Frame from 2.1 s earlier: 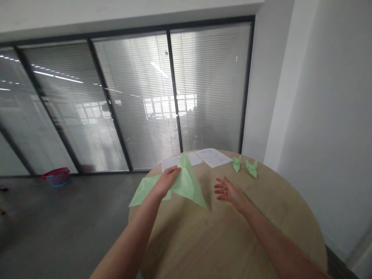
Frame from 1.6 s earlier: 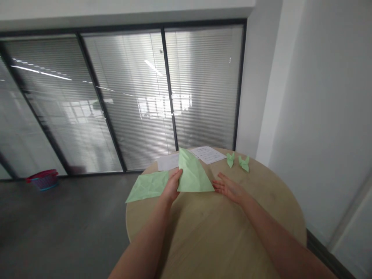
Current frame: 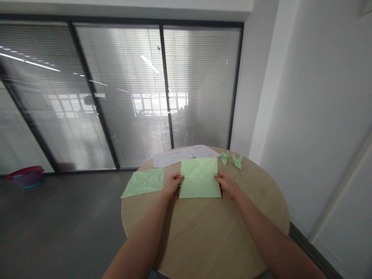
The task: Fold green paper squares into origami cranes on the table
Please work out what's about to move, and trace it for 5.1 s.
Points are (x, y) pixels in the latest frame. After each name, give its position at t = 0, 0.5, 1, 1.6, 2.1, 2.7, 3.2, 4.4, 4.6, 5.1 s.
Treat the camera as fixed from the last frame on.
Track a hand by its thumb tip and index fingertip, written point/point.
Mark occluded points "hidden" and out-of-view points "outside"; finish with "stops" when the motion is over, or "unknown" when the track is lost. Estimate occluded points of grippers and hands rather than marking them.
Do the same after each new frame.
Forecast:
green paper square: (199, 178) (200, 186) (198, 178) (200, 180) (203, 176) (200, 180) (200, 180) (193, 191) stops
right hand: (213, 178)/(210, 175) (214, 179)/(211, 176) (212, 177)/(210, 171) (214, 174)/(218, 162) (217, 171)/(216, 168) (211, 179)/(211, 167) (215, 171)/(215, 171) (209, 186)/(204, 180) (209, 184)/(204, 175) (209, 179)/(206, 176)

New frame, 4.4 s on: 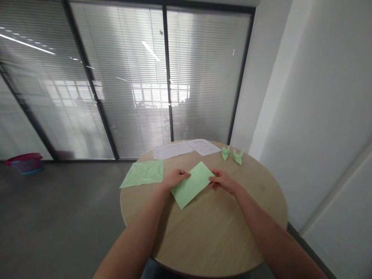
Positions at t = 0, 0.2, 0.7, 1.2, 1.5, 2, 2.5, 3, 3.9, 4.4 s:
green paper square: (192, 184) (192, 183) (193, 183) (191, 190) (191, 191) (191, 196) (189, 198) (196, 207) (199, 205) (200, 203)
left hand: (192, 175)/(188, 181) (191, 174)/(188, 180) (191, 174)/(188, 180) (194, 176)/(191, 181) (194, 176)/(190, 182) (197, 177)/(196, 182) (198, 179)/(195, 175) (203, 187)/(206, 190) (207, 191)/(201, 181) (209, 193)/(201, 179)
right hand: (209, 179)/(204, 174) (209, 178)/(204, 169) (209, 173)/(206, 170) (207, 173)/(206, 176) (207, 174)/(207, 178) (206, 175)/(207, 181) (204, 177)/(206, 182) (207, 182)/(210, 187) (211, 181)/(212, 184) (213, 179)/(214, 178)

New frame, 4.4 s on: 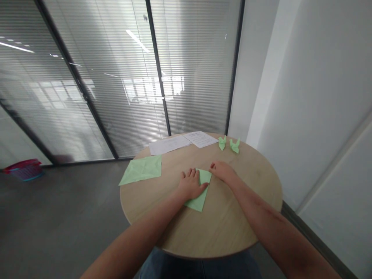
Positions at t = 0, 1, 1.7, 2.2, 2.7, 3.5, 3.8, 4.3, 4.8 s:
green paper square: (199, 194) (198, 190) (199, 187) (201, 179) (201, 165) (196, 160) (193, 173) (189, 182) (192, 181)
left hand: (207, 183)/(199, 171) (198, 215)/(191, 197) (196, 186)/(189, 180) (192, 174)/(194, 166) (187, 164)/(188, 167) (185, 163)/(183, 166) (182, 163)/(181, 159) (187, 167)/(188, 170) (190, 170)/(188, 174)
right hand: (210, 170)/(211, 168) (206, 174)/(202, 173) (207, 170)/(207, 163) (206, 167)/(205, 163) (211, 157)/(210, 157) (208, 161)/(207, 158) (205, 168)/(205, 168) (207, 170)/(203, 171) (208, 160)/(205, 154)

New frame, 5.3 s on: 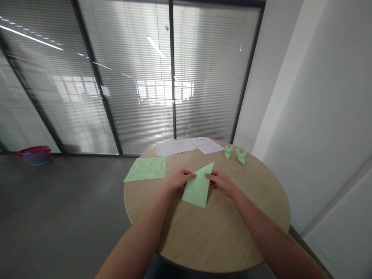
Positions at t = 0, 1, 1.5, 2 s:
green paper square: (198, 188) (203, 193) (203, 197) (203, 193)
left hand: (198, 175)/(193, 181) (202, 181)/(196, 186) (205, 184)/(198, 189) (203, 179)/(200, 184)
right hand: (204, 176)/(205, 179) (203, 176)/(203, 178) (210, 168)/(211, 171) (208, 169)/(208, 172)

